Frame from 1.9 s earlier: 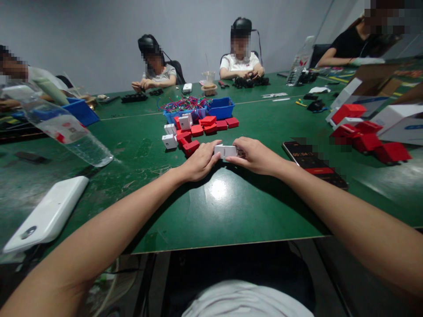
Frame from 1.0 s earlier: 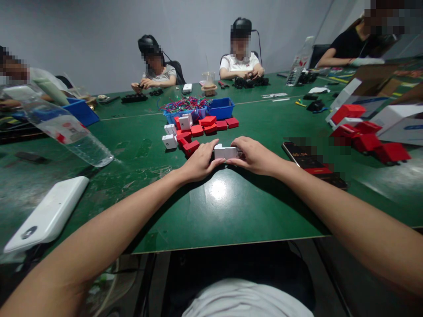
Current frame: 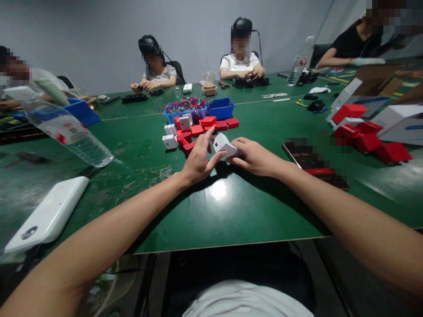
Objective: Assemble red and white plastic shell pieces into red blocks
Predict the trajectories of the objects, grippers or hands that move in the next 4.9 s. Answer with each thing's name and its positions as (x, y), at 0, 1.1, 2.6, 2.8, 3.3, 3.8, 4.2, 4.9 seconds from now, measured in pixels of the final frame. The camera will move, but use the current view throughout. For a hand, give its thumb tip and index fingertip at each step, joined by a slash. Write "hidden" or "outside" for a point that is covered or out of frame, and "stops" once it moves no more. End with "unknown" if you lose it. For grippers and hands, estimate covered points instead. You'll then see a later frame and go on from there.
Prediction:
white plastic shell assembly: (224, 146) (222, 150) (229, 143) (229, 141) (230, 138) (229, 142) (229, 144) (228, 146)
left hand: (225, 153)/(216, 128) (220, 157)/(218, 136) (224, 159)/(222, 139) (224, 159)/(222, 140) (225, 161)/(224, 143) (226, 163)/(226, 146) stops
right hand: (228, 160)/(228, 155) (230, 162)/(226, 143) (229, 150)/(239, 130) (230, 147)/(239, 127) (231, 147)/(235, 128) (231, 151)/(229, 134) (230, 154)/(226, 138) (229, 155)/(224, 141)

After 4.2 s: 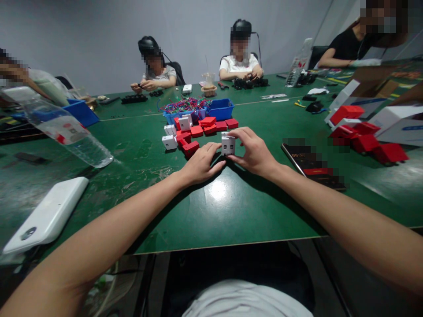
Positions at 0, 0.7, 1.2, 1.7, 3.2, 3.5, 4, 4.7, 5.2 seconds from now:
white plastic shell assembly: (228, 144) (227, 146) (225, 147) (222, 146) (221, 150) (221, 150) (224, 146) (231, 156) (234, 152)
left hand: (225, 163)/(225, 149) (226, 161)/(224, 149) (222, 151)/(221, 150) (216, 142)/(216, 150) (209, 133)/(216, 146) (209, 133)/(215, 146) (221, 146)/(217, 138) (234, 173)/(228, 145) (229, 164)/(224, 154)
right hand: (230, 155)/(225, 139) (229, 156)/(223, 142) (227, 157)/(224, 138) (231, 156)/(226, 140) (232, 144)/(228, 144) (231, 145)/(228, 144) (231, 152)/(231, 143) (235, 153)/(233, 147) (239, 149)/(237, 143)

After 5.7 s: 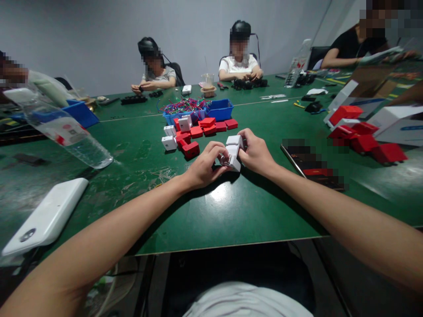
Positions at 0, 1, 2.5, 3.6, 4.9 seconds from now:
white plastic shell assembly: (233, 152) (233, 153) (233, 153) (232, 154) (217, 152)
left hand: (228, 166)/(228, 158) (228, 164)/(228, 156) (232, 166)/(228, 158) (231, 166)/(224, 154) (220, 151)/(221, 150)
right hand: (238, 149)/(237, 142) (239, 150)/(237, 141) (239, 150)/(236, 143) (238, 150)/(240, 144) (227, 153)/(223, 138)

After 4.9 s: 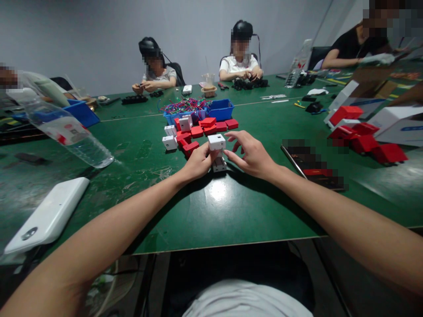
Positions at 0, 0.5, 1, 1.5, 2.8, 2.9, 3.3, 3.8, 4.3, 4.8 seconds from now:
white plastic shell assembly: (217, 151) (224, 171) (222, 160) (223, 152) (218, 154) (218, 153) (217, 151) (226, 157) stops
left hand: (221, 150)/(222, 150) (222, 156)/(225, 155) (218, 143)/(222, 148) (224, 154)/(221, 151) (225, 158)/(218, 145) (225, 158)/(216, 146) (222, 156)/(214, 145) (231, 162)/(221, 153) stops
right hand: (227, 152)/(224, 138) (228, 162)/(211, 147) (231, 155)/(230, 149) (224, 159)/(230, 159) (221, 174)/(227, 165) (222, 173)/(226, 165) (232, 154)/(229, 154) (232, 143)/(226, 142) (218, 131)/(206, 118) (214, 131)/(208, 125)

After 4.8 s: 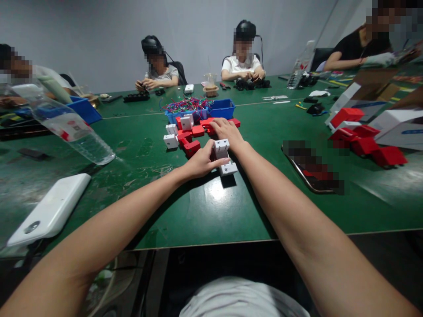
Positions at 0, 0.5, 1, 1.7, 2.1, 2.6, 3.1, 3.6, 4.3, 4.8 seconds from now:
white plastic shell assembly: (225, 157) (224, 158) (223, 158) (221, 155) (218, 152) stops
red plastic shell piece: (208, 122) (214, 128) (214, 133) (233, 151) (232, 150) (233, 149) (237, 142) stops
left hand: (229, 162)/(219, 152) (229, 162)/(219, 152) (229, 162)/(220, 152) (225, 159)/(220, 150) (223, 153)/(218, 145) (223, 154)/(221, 146) (222, 155)/(221, 145) (217, 156)/(219, 146) stops
right hand: (215, 130)/(209, 124) (216, 135)/(214, 127) (222, 134)/(218, 129) (235, 160)/(234, 148) (234, 156)/(233, 147) (238, 155)/(238, 151) (240, 139)/(242, 139) (239, 144)/(238, 140) (238, 151)/(238, 140) (239, 153)/(237, 139)

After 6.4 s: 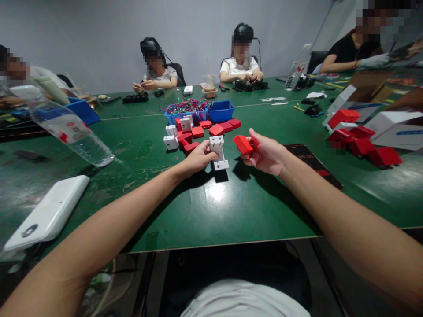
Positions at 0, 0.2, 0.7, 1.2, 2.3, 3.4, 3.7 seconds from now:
right hand: (249, 131)/(242, 141) (246, 133)/(238, 142) (239, 146)/(237, 139) (236, 143)/(234, 141) (238, 131)/(236, 139) (240, 139)/(238, 140) (239, 146)/(238, 140)

